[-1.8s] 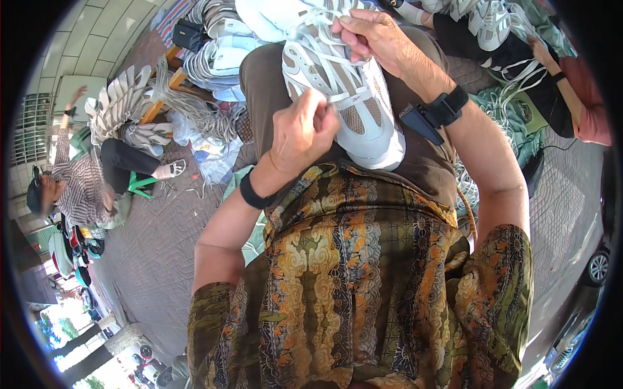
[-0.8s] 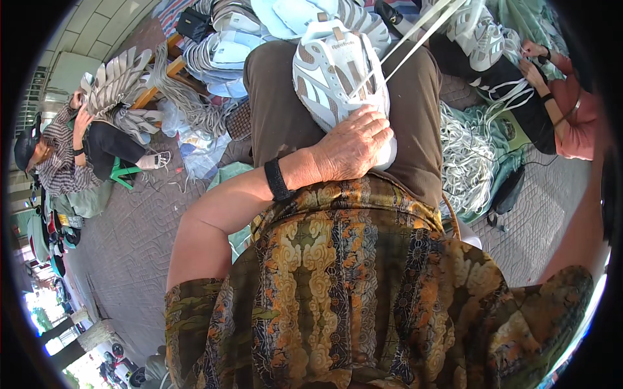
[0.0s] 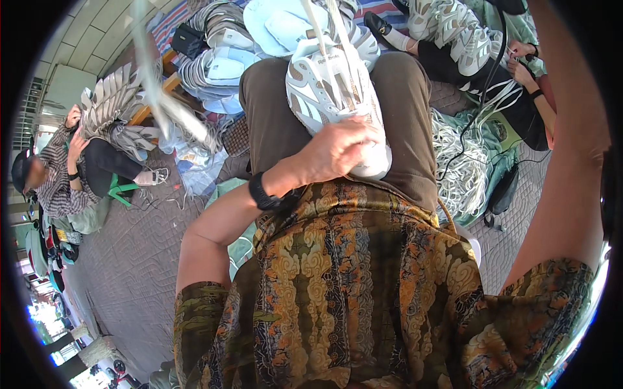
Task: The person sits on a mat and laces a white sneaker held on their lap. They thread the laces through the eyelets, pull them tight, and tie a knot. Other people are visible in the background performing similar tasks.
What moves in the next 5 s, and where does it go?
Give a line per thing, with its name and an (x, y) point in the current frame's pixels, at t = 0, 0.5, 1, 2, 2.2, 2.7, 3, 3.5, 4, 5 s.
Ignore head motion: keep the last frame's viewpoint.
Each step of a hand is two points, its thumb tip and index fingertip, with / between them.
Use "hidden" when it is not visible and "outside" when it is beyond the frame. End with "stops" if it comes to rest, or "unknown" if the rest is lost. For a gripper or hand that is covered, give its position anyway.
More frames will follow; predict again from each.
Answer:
white shoelace: (339, 58) (356, 64) (338, 93) (332, 98) (341, 99) (342, 101) (348, 101) (353, 98) (348, 100) (348, 108)
left hand: (365, 145)/(378, 137) (368, 67)/(371, 70) (124, 95)/(132, 92) (334, 129)/(322, 113) (339, 125)/(325, 109) (326, 123)/(323, 102) (325, 119)/(332, 94) (328, 120)/(335, 94) (303, 112)/(305, 95) (335, 99)/(329, 97)

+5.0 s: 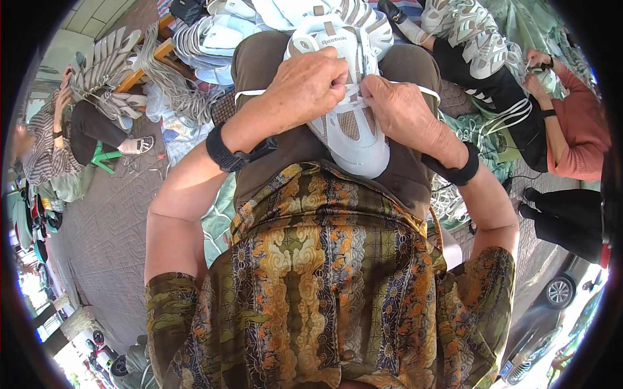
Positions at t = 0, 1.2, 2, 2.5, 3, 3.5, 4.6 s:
left hand: (339, 86)/(333, 82) (313, 88)/(307, 83) (252, 107)/(247, 107) (153, 136)/(151, 132) (116, 208)/(116, 211) (116, 232)/(117, 231) (250, 95)/(257, 83)
right hand: (371, 102)/(371, 94) (383, 96)/(381, 84) (438, 82)/(432, 75) (546, 132)/(547, 128) (558, 217)/(559, 210) (549, 238)/(550, 234) (378, 88)/(381, 88)

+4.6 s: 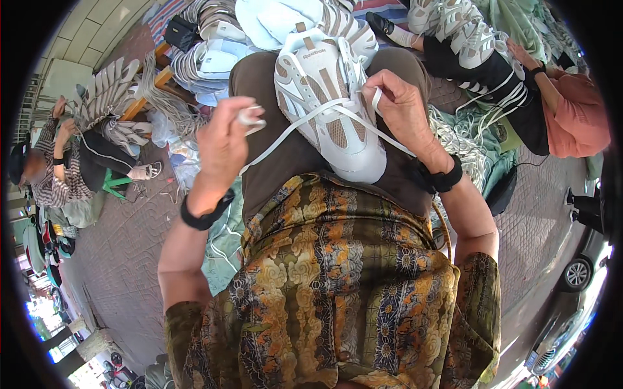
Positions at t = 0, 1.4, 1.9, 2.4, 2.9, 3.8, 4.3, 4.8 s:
white and tan sneaker: (332, 105) (331, 107) (338, 104) (339, 104) (337, 103) (315, 67) (331, 105) (334, 106)
white shoelace: (338, 105) (339, 108) (340, 109) (347, 112) (345, 111) (364, 165) (330, 101) (337, 103)
left hand: (246, 114)/(251, 102) (317, 108)/(324, 96) (318, 95)/(318, 76) (316, 116)/(312, 107) (322, 105)/(316, 106) (422, 238)/(421, 236) (293, 101)/(291, 93) (304, 110)/(302, 109)
right hand: (368, 93)/(371, 93) (371, 91)/(359, 82) (365, 81)/(354, 71) (363, 93)/(359, 87) (349, 92)/(350, 94) (140, 187)/(144, 171) (394, 154)/(390, 128) (433, 92)/(424, 83)

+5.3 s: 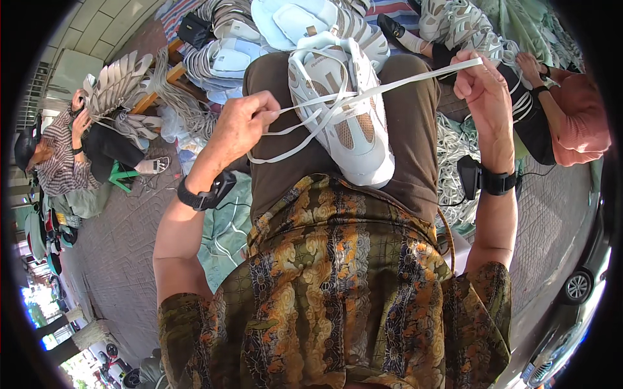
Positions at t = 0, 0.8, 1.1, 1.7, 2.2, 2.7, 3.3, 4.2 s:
white shoelace: (343, 101) (337, 101) (336, 101) (339, 100) (338, 99) (335, 102) (328, 108) (348, 105)
left hand: (273, 113)/(272, 116) (189, 155)/(189, 156) (173, 150)/(174, 152) (185, 151)/(185, 152) (188, 154)/(187, 155) (140, 157)/(141, 159) (187, 126)/(189, 121) (331, 113)/(327, 107)
right hand: (474, 59)/(456, 55) (396, 50)/(418, 86) (382, 84)/(391, 98) (386, 80)/(382, 70) (379, 69)/(372, 78) (361, 75)/(356, 90) (362, 76)/(354, 73) (356, 89)/(353, 80)

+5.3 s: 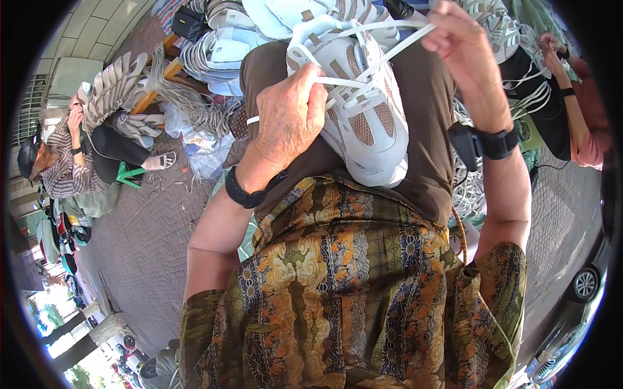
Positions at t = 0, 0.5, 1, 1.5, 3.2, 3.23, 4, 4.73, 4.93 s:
white shoelace: (362, 82) (365, 84) (356, 90) (350, 87) (347, 86) (347, 87) (344, 97) stops
left hand: (317, 85)/(317, 82) (325, 108)/(322, 105) (334, 121)/(331, 117) (319, 81)/(324, 68) (304, 81)/(302, 66) (307, 89)/(305, 74) (344, 134)/(352, 120) (341, 132)/(354, 114) (341, 133)/(356, 112)

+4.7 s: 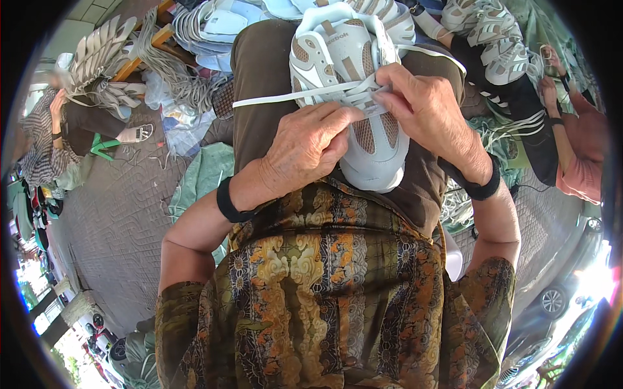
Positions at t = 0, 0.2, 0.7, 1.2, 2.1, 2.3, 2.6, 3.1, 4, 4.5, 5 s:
left hand: (343, 131)/(361, 116) (342, 133)/(363, 114) (345, 142)/(368, 117) (318, 123)/(336, 99) (233, 114)/(233, 115) (238, 117)/(240, 108) (218, 110)/(220, 94) (164, 127)/(162, 122) (122, 205)/(125, 208) (130, 203)/(133, 206) (152, 214)/(153, 213)
right hand: (380, 97)/(383, 83) (382, 98)/(382, 86) (381, 87)/(389, 82) (409, 74)/(410, 73) (379, 79)/(374, 70) (384, 87)/(384, 78) (393, 84)/(392, 72) (503, 71)/(498, 60) (570, 218)/(574, 210) (537, 151)/(536, 138) (393, 72)/(396, 71)

